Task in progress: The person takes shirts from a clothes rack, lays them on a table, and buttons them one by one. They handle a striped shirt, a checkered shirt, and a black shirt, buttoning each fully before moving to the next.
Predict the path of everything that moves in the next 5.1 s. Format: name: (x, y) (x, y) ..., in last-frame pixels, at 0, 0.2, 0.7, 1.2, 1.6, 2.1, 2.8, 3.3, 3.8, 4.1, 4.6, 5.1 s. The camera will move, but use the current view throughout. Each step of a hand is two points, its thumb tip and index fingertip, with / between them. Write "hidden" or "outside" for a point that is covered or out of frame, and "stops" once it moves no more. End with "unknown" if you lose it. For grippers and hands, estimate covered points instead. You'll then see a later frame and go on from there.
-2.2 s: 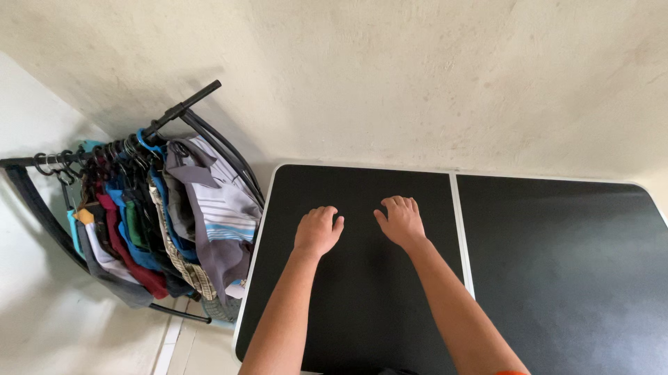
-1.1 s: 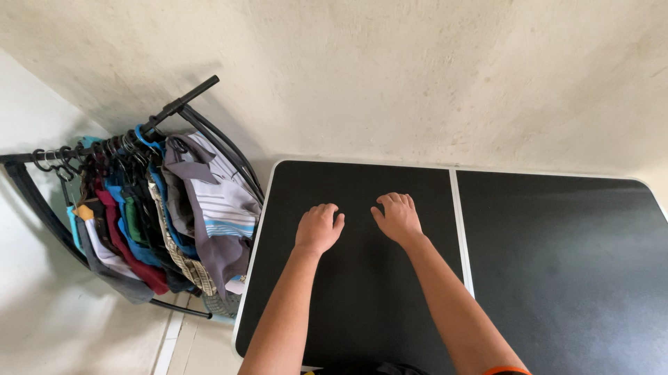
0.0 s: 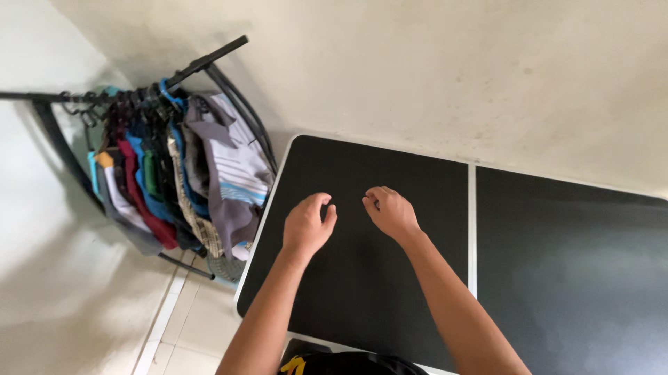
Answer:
grey and blue striped shirt on black hanger: (236, 174) (236, 174) (236, 174) (234, 171) (240, 170) (231, 170) (223, 190) (192, 222) (197, 229) (198, 244) (200, 282) (219, 299)
left hand: (332, 205)/(326, 199) (296, 205)/(289, 198) (186, 177)/(179, 171) (187, 163)/(170, 148) (200, 162)/(185, 152) (185, 137)/(183, 139) (183, 167)/(175, 167) (121, 195)/(112, 187) (101, 224)/(88, 214) (95, 241)/(81, 232) (96, 291)/(78, 280) (119, 292)/(109, 283)
right hand: (365, 199)/(369, 196) (341, 199)/(344, 197) (236, 170)/(242, 170) (193, 148)/(210, 143) (204, 150)/(216, 150) (199, 147)/(213, 150) (194, 177)/(189, 174) (207, 157)/(205, 146) (216, 191)/(223, 186) (217, 217)/(238, 205) (222, 262)/(246, 251) (236, 275)/(266, 269)

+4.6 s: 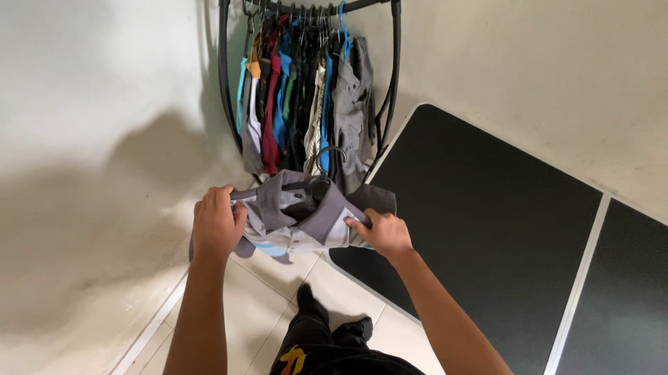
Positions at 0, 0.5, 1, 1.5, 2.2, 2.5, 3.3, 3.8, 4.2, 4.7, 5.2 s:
grey and blue striped shirt on black hanger: (300, 227) (309, 252) (388, 279) (484, 291) (499, 246) (487, 241) (489, 237) (487, 246) (491, 247) (479, 255) (475, 258)
left hand: (239, 205)/(231, 189) (256, 214)/(251, 202) (345, 233)/(335, 224) (462, 215)/(458, 200) (482, 170)/(482, 158) (473, 178)/(473, 167) (493, 199)/(493, 174) (486, 235)/(484, 205) (481, 231)/(476, 206) (426, 232)/(416, 210) (416, 229)/(425, 214)
right hand: (347, 223)/(368, 220) (359, 242)/(382, 246) (450, 279)/(472, 298) (571, 278)/(596, 304) (579, 209)/(597, 223) (556, 210)/(575, 223) (564, 257)/(578, 260) (580, 266)/(588, 276) (603, 262)/(622, 264) (529, 286)/(532, 290) (516, 278)/(508, 287)

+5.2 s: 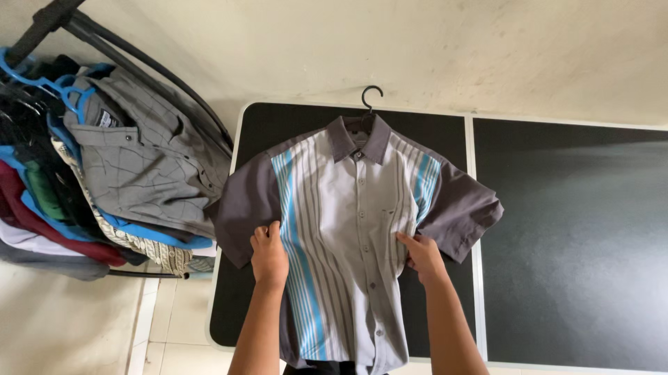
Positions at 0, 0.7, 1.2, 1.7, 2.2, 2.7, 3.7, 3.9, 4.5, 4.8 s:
grey and blue striped shirt on black hanger: (350, 240) (354, 246) (350, 239) (354, 228) stops
left hand: (276, 244)/(276, 223) (263, 242)/(264, 221) (313, 216)/(304, 192) (335, 178)/(323, 152) (349, 159)/(359, 145) (359, 154)/(360, 148) (359, 160)/(360, 158) (357, 158)/(355, 153) (360, 156)/(357, 156) (360, 153)/(358, 153)
right hand: (400, 234)/(401, 244) (447, 241)/(456, 247) (391, 208)/(406, 185) (376, 177)/(388, 154) (358, 156)/(365, 164) (368, 159)/(369, 161) (370, 160)/(364, 162) (366, 158)/(363, 160) (367, 158)/(368, 163) (367, 154)/(363, 158)

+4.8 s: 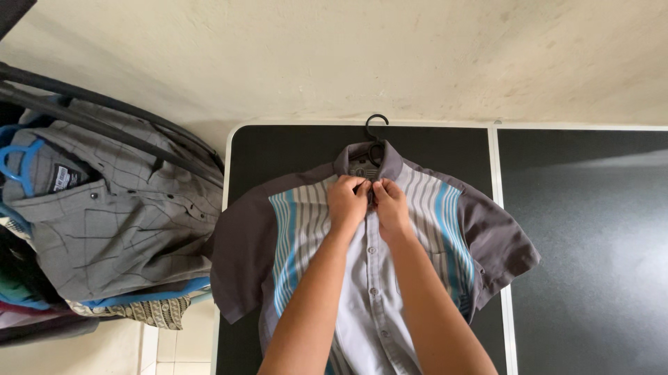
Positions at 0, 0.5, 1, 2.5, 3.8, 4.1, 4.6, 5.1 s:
grey and blue striped shirt on black hanger: (368, 271) (368, 272) (367, 273) (369, 278) (364, 285) stops
left hand: (368, 181)/(365, 181) (365, 182)/(363, 179) (356, 182)/(353, 177) (371, 208)/(368, 211) (348, 207)/(346, 208) (349, 216)/(341, 217) (372, 250)/(366, 249) (367, 249)/(363, 250)
right hand: (376, 181)/(372, 186) (376, 191)/(372, 195) (381, 187)/(387, 192) (380, 210)/(376, 214) (360, 247)/(377, 244) (371, 245)/(375, 240) (378, 244)/(378, 244) (378, 247)/(376, 249)

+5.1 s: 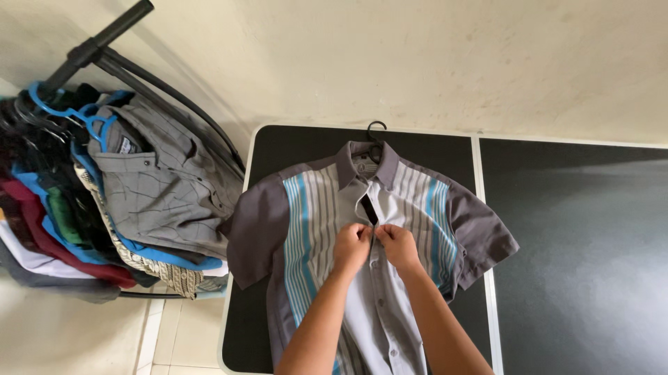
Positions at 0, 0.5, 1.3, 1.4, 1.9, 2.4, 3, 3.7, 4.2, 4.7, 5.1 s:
grey and blue striped shirt on black hanger: (366, 262) (365, 262) (366, 259) (367, 259) (367, 258) (366, 256) (365, 257) (363, 257) (364, 252) (365, 241) (367, 227)
left hand: (369, 230)/(365, 232) (368, 227)/(370, 230) (368, 226)/(370, 227) (366, 226)/(369, 226) (353, 221)/(350, 220) (355, 224)/(349, 220) (377, 248)/(372, 249) (366, 250)/(362, 250) (333, 210)/(327, 204) (315, 173)/(318, 163) (320, 159)/(318, 150)
right hand: (378, 229)/(376, 232) (377, 229)/(372, 236) (377, 229)/(376, 235) (379, 229)/(377, 234) (399, 225)/(405, 226) (373, 256)/(377, 256) (379, 247)/(378, 251) (385, 246)/(384, 247) (405, 207)/(411, 199) (407, 184)/(411, 165) (410, 162)/(413, 150)

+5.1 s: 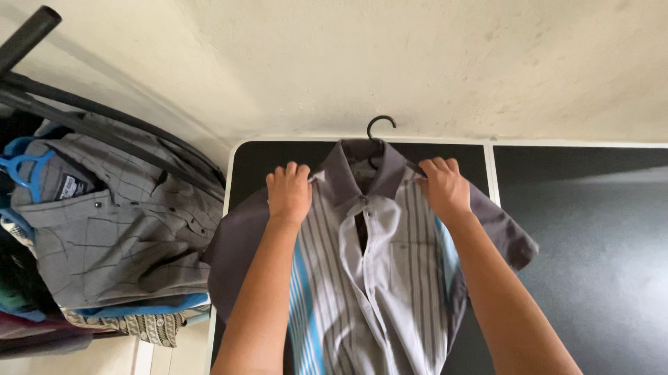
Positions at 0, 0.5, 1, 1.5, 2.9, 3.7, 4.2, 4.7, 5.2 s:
grey and blue striped shirt on black hanger: (369, 266) (375, 248) (367, 255) (368, 274) (369, 280) (366, 282) (368, 288) stops
left hand: (308, 183)/(306, 172) (326, 172)/(319, 153) (350, 236)/(342, 223) (365, 307)/(360, 305) (382, 306)/(373, 306) (373, 299)/(365, 299) (363, 294)/(356, 295) (358, 288)/(354, 289) (382, 328)/(360, 332)
right hand: (418, 181)/(421, 166) (425, 167)/(429, 152) (403, 206)/(415, 192) (382, 317)/(392, 308) (390, 301)/(390, 298) (382, 291)/(382, 288) (405, 295)/(415, 289) (370, 339)/(384, 354) (381, 318)/(379, 314)

